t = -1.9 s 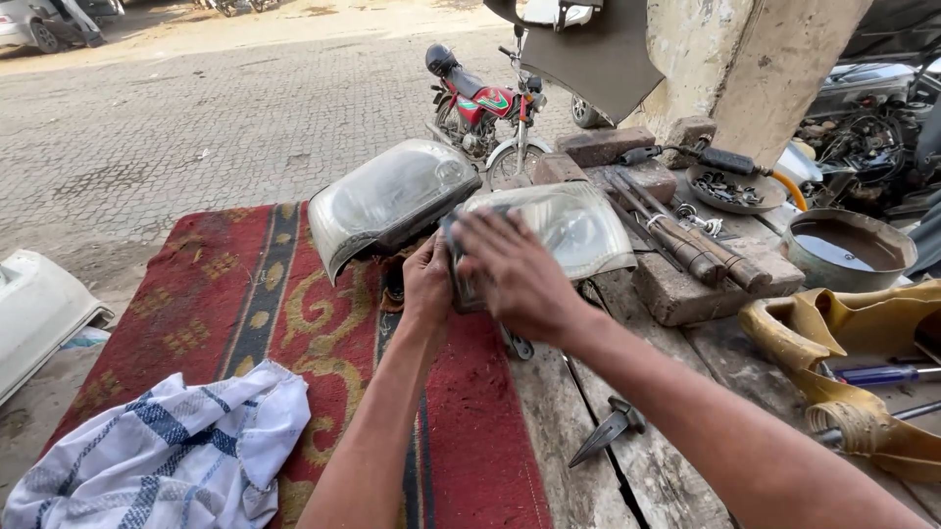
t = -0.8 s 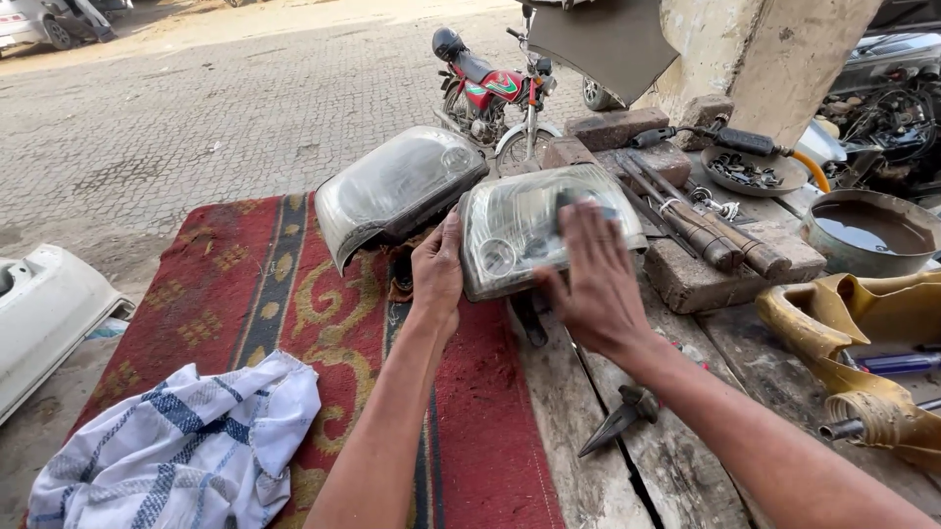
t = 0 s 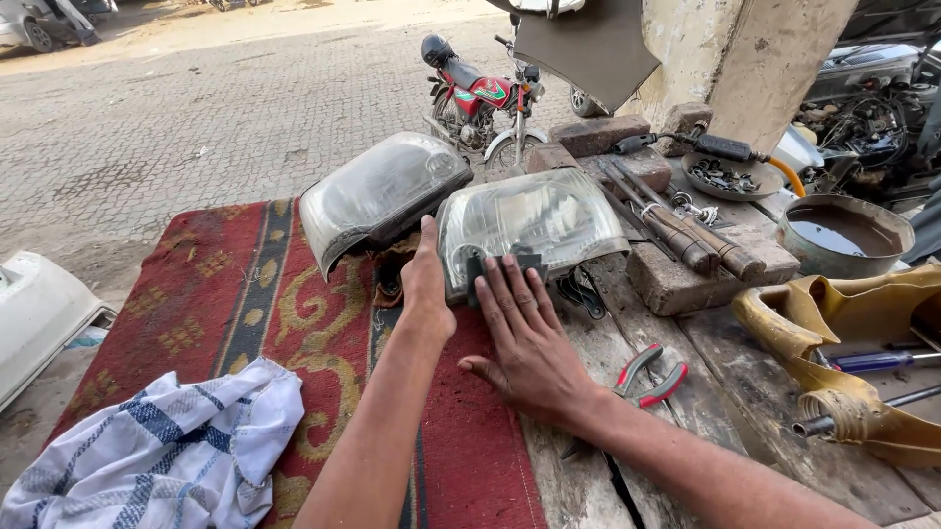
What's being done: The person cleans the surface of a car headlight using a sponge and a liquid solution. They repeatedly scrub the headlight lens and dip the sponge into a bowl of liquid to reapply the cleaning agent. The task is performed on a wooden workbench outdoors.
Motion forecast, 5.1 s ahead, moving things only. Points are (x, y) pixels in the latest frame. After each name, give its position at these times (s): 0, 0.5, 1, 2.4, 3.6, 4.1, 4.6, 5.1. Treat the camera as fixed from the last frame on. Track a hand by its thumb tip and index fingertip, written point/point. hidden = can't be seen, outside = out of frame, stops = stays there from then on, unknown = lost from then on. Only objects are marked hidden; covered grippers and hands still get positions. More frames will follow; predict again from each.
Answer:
clear car headlight: (529, 229) (520, 217) (539, 216) (522, 210) (519, 217) (519, 227) stops
small dark sponge: (500, 272) (559, 173) (482, 161) (548, 152) (568, 142) (565, 154) (517, 193) (581, 151)
left hand: (437, 207)/(456, 239) (433, 200)/(440, 203) (465, 188)/(462, 175) (451, 194)/(451, 181) (452, 188)/(447, 169) (444, 188)/(449, 183) (458, 187)/(464, 166) (452, 188)/(452, 169)
right hand: (453, 361)/(478, 276) (532, 207)/(559, 165) (497, 175)/(478, 165) (532, 181)/(533, 140) (573, 158)/(561, 137) (567, 182)/(570, 143) (482, 259)/(508, 178) (533, 201)/(573, 145)

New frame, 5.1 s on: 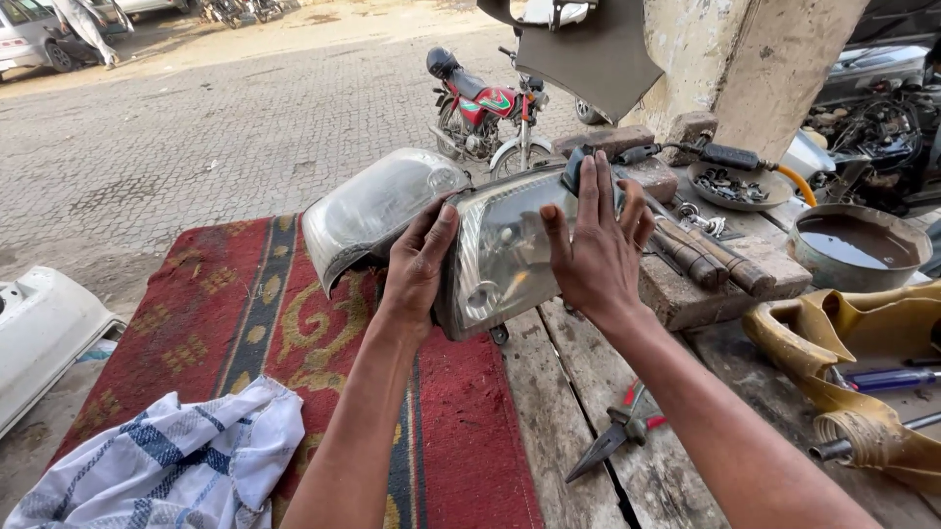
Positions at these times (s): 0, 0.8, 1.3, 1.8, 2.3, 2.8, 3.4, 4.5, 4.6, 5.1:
small dark sponge: (581, 170) (575, 196) (594, 165) (591, 231) (524, 203) (480, 254) (512, 269) (547, 200) (512, 198) (489, 256)
right hand: (533, 222)/(574, 164) (539, 228)/(575, 174) (581, 185)/(605, 155) (540, 251)/(595, 216) (500, 252)/(517, 184) (457, 326)/(461, 241) (457, 354)/(500, 264) (515, 227)/(525, 178) (485, 252)/(494, 190) (454, 358)/(455, 264)

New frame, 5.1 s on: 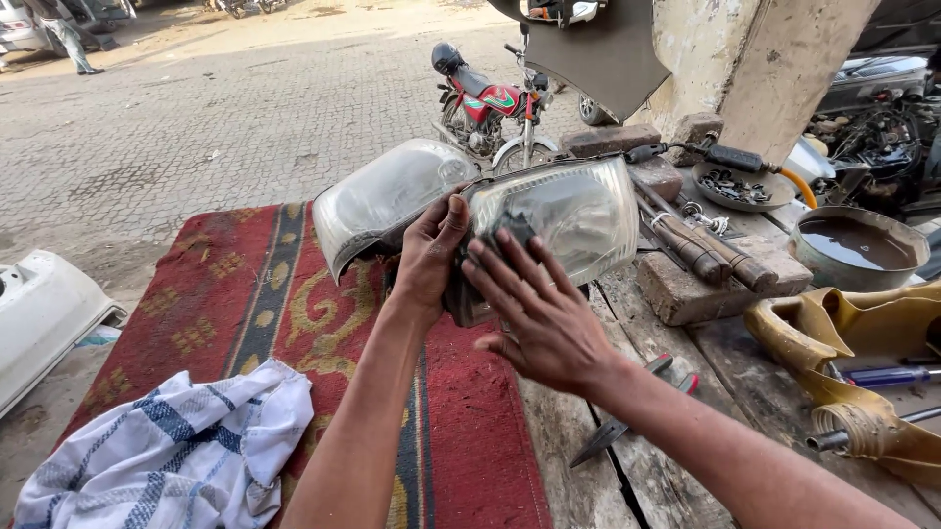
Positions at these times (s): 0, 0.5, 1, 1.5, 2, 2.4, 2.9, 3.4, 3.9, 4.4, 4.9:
small dark sponge: (503, 245) (532, 219) (540, 214) (530, 257) (618, 186) (649, 184) (552, 232) (524, 192) (519, 253) (522, 276) (614, 220)
left hand: (465, 196)/(473, 183) (472, 196)/(477, 181) (464, 200)/(468, 187) (452, 197)/(457, 189) (445, 208)/(454, 198) (470, 203)/(479, 189) (456, 203)/(466, 194) (465, 202)/(482, 195) (468, 191)/(479, 198) (454, 192)/(462, 194) (443, 198)/(452, 205)
right hand: (467, 344)/(469, 253) (488, 320)/(503, 225) (514, 284)/(533, 207) (490, 319)/(529, 242) (569, 223)/(614, 179) (629, 203)/(651, 173) (519, 286)/(551, 209) (471, 282)/(499, 190) (489, 331)/(508, 243) (472, 363)/(522, 267) (548, 255)/(601, 215)

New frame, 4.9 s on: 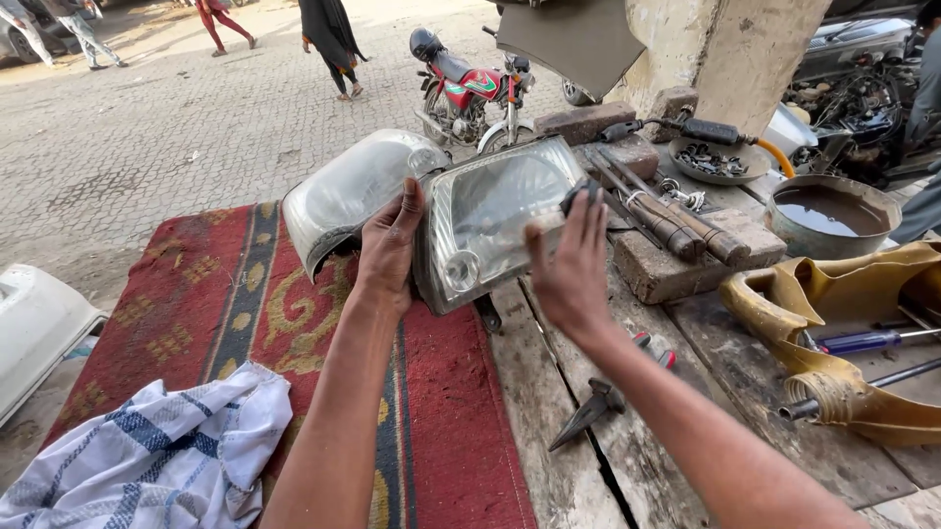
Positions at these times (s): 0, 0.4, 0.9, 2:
small dark sponge: (579, 198) (529, 170) (522, 162) (425, 252)
left hand: (407, 185)/(419, 192) (424, 190)/(431, 185) (442, 185)/(443, 171) (407, 187)/(418, 211)
right hand: (514, 238)/(568, 194) (467, 235)/(507, 165) (486, 205)/(496, 161) (424, 314)/(421, 224)

